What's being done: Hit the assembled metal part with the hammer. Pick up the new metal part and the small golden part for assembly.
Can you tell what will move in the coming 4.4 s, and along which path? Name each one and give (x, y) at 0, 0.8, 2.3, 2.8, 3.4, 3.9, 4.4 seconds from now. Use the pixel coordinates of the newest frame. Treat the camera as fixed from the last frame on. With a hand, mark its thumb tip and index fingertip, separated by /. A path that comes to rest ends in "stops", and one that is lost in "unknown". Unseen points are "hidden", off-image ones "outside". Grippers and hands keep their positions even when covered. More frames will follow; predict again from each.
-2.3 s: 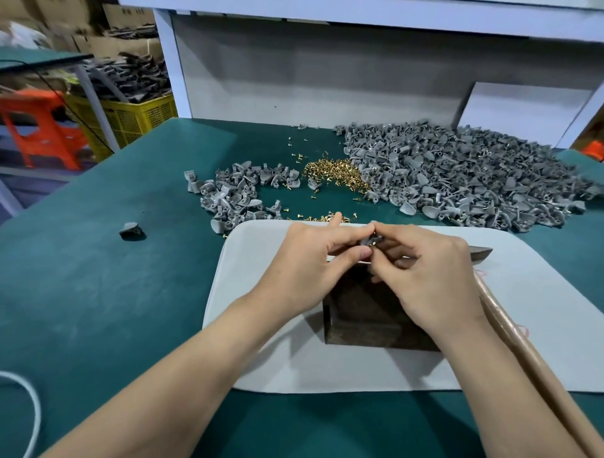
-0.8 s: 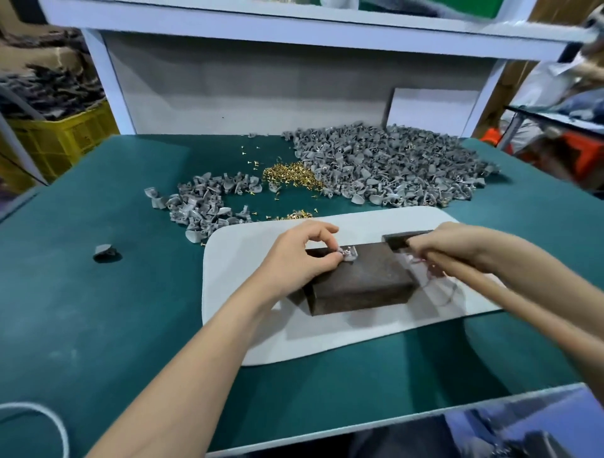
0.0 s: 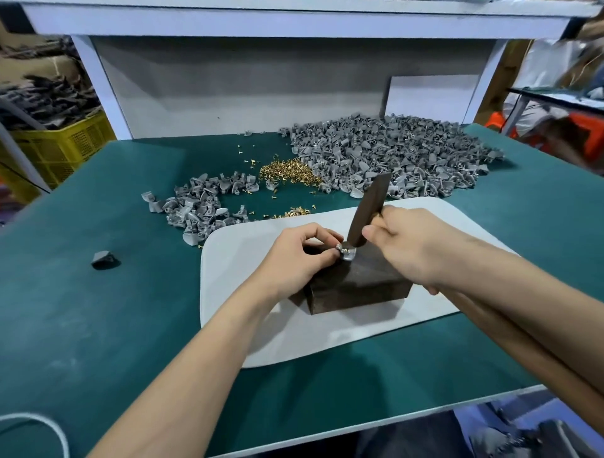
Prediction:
hammer with wooden handle: (483, 317) (480, 325) (415, 287) (408, 285) (408, 286) (421, 287) (421, 287)
small grey metal part: (347, 252) (346, 254) (373, 206) hidden hidden hidden hidden
small grey metal part: hidden hidden hidden hidden hidden (270, 180) (348, 216)
left hand: (338, 254)/(336, 252) (338, 253)/(334, 255) (361, 208)/(364, 208) (300, 191)/(312, 189) (232, 201)/(241, 203) (267, 178)/(272, 174) (332, 215)/(332, 215)
right hand: (364, 219)/(378, 233) (359, 223)/(368, 241) (389, 211)/(397, 229) (385, 207)/(392, 222) (385, 207)/(395, 228) (390, 187)/(391, 197) (338, 229)/(341, 216)

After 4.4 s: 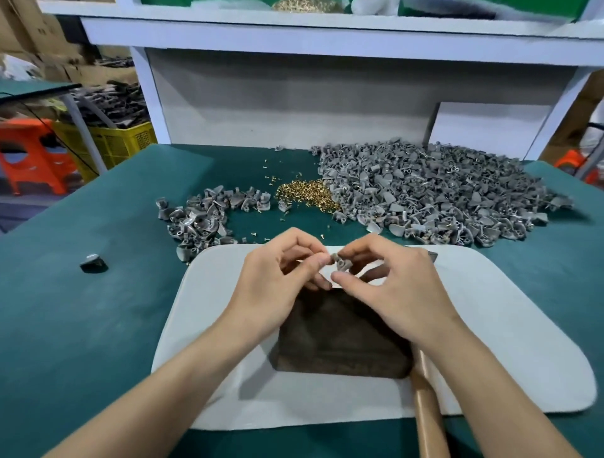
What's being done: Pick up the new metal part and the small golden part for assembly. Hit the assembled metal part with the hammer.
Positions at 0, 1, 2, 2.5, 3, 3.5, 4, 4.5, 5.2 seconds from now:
small grey metal part: (342, 263) (332, 302) (332, 254) (333, 254) (336, 258) (338, 260) (339, 261) (334, 251) (353, 289)
small golden rivet: hidden (344, 269) (338, 261) (340, 260) (342, 260) (344, 262) (345, 265) (345, 253) (353, 283)
left hand: (326, 257)/(325, 258) (339, 270)/(342, 273) (335, 266)/(342, 233) (341, 271)/(344, 238) (343, 280)/(342, 248) (345, 279)/(347, 248) (343, 281)/(346, 248) (338, 267)/(338, 234) (348, 282)/(343, 279)
right hand: (329, 276)/(335, 261) (344, 273)/(347, 272) (338, 260)/(339, 263) (342, 255)/(344, 258) (341, 258)/(345, 262) (341, 261)/(346, 265) (341, 263)/(346, 267) (352, 254)/(346, 256) (384, 281)/(418, 296)

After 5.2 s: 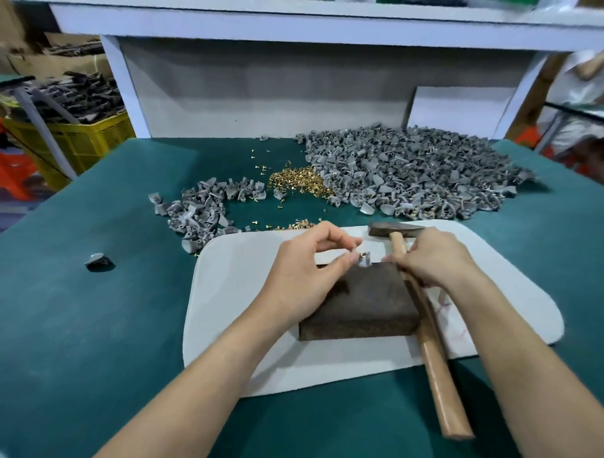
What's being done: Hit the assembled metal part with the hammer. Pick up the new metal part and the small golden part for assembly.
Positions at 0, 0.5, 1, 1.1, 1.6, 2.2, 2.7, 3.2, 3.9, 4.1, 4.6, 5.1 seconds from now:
hammer with wooden handle: (426, 326) (552, 334) (541, 360) (526, 380) (536, 371) (489, 316) (434, 321) (433, 325) (435, 324) (435, 325) (449, 347) (449, 347)
small grey metal part: (364, 260) (366, 278) (366, 278) (366, 277) (366, 276) (369, 272) hidden hidden hidden hidden hidden hidden
small grey metal part: hidden hidden hidden hidden hidden hidden hidden hidden hidden hidden (319, 205) (349, 255)
small golden rivet: (363, 255) (365, 275) (367, 274) (365, 274) (367, 273) hidden hidden hidden hidden hidden hidden hidden
left hand: (358, 255)/(354, 252) (355, 277)/(357, 274) (355, 274)/(355, 272) (355, 276)/(354, 273) (356, 275)/(356, 273) (361, 272)/(361, 273) (376, 187)/(378, 193) (308, 201)/(314, 197) (264, 182)/(266, 185) (247, 197)/(253, 201) (313, 205)/(319, 203) (344, 249)/(352, 249)
right hand: (382, 255)/(414, 266) (408, 224)/(420, 254) (397, 222)/(424, 247) (392, 236)/(413, 260) (406, 226)/(422, 253) (410, 213)/(416, 230) (390, 245)/(409, 263) (389, 245)/(404, 257) (387, 245)/(407, 261) (387, 246)/(404, 261) (385, 214)/(389, 215) (354, 246)/(350, 239)

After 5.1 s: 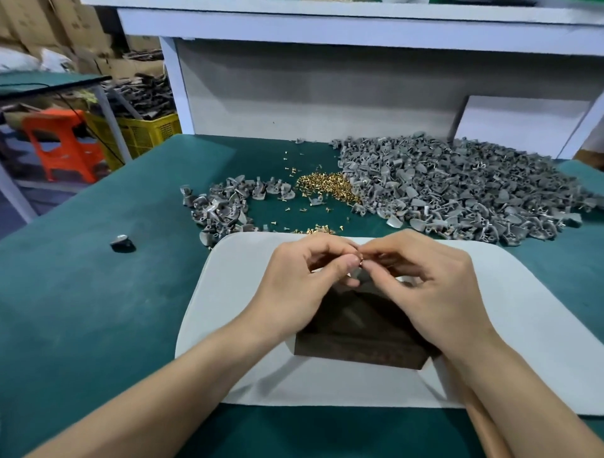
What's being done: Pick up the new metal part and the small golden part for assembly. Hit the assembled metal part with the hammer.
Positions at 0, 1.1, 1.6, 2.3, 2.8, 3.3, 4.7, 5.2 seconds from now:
hammer with wooden handle: (462, 392) (462, 392) (462, 392) (462, 392) (462, 392) (462, 392) (462, 392) (552, 403)
small grey metal part: (358, 268) (356, 271) (358, 254) (360, 252) (361, 254) (362, 258) (354, 258) (358, 286)
small golden rivet: hidden (360, 264) (367, 255) (365, 259) (367, 258) (366, 262) (360, 257) (357, 281)
left hand: (354, 261)/(361, 263) (352, 263)/(360, 253) (356, 256)/(357, 248) (356, 262)/(366, 234) (357, 264)/(368, 236) (359, 271)/(367, 245) (354, 271)/(348, 253) (351, 280)/(349, 280)
right hand: (364, 260)/(361, 252) (362, 266)/(362, 263) (362, 257)/(371, 255) (363, 260)/(368, 260) (364, 261)/(368, 261) (367, 264)/(370, 265) (421, 236)/(418, 250) (425, 282)/(432, 293)

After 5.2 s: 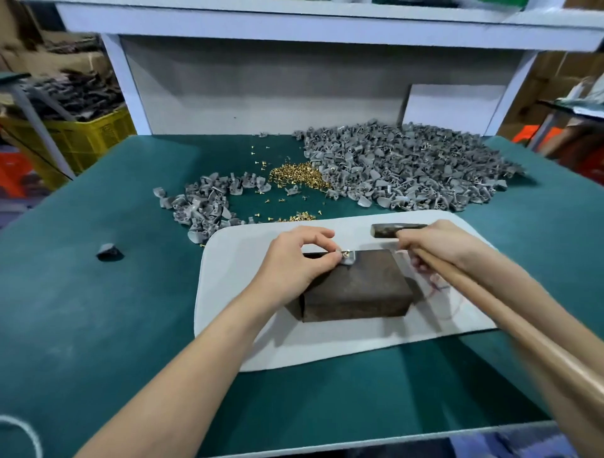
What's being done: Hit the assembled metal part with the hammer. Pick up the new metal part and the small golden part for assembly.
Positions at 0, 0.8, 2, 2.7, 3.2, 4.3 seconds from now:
hammer with wooden handle: (500, 314) (490, 341) (477, 322) (458, 278) (435, 269) (445, 265)
left hand: (341, 253)/(340, 253) (339, 260)/(340, 257) (338, 260)/(341, 257) (342, 261)/(344, 258) (339, 253)/(338, 256) (291, 189)/(301, 191)
right hand: (399, 247)/(405, 255) (360, 227)/(373, 249) (365, 217)/(378, 243) (385, 181)/(392, 207) (390, 206)/(392, 222) (385, 205)/(390, 222)

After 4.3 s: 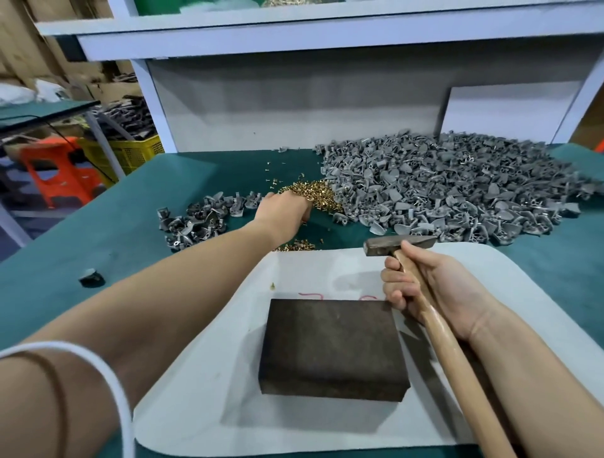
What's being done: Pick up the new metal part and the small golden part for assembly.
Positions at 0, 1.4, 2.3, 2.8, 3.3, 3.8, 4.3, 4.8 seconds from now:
hammer with wooden handle: (448, 351) outside stops
small grey metal part: hidden (294, 246) (304, 257) (299, 261) (310, 277) (295, 278) (304, 270) (306, 267)
small golden rivet: hidden hidden hidden (329, 270) (322, 271) (316, 272) (310, 272) (311, 274)
left hand: (293, 212)/(306, 214) (288, 261)/(286, 254) (304, 275)/(299, 277) (305, 280)/(292, 283) (318, 294)/(301, 289) (322, 287)/(315, 256) (310, 284)/(318, 259) (307, 280)/(311, 256)
right hand: (393, 239)/(396, 263) (422, 223)/(431, 242) (312, 278)/(314, 276) (334, 275)/(325, 268) (320, 279)/(319, 275) (306, 275)/(300, 271) (313, 278)/(306, 270) (312, 273)/(311, 274)

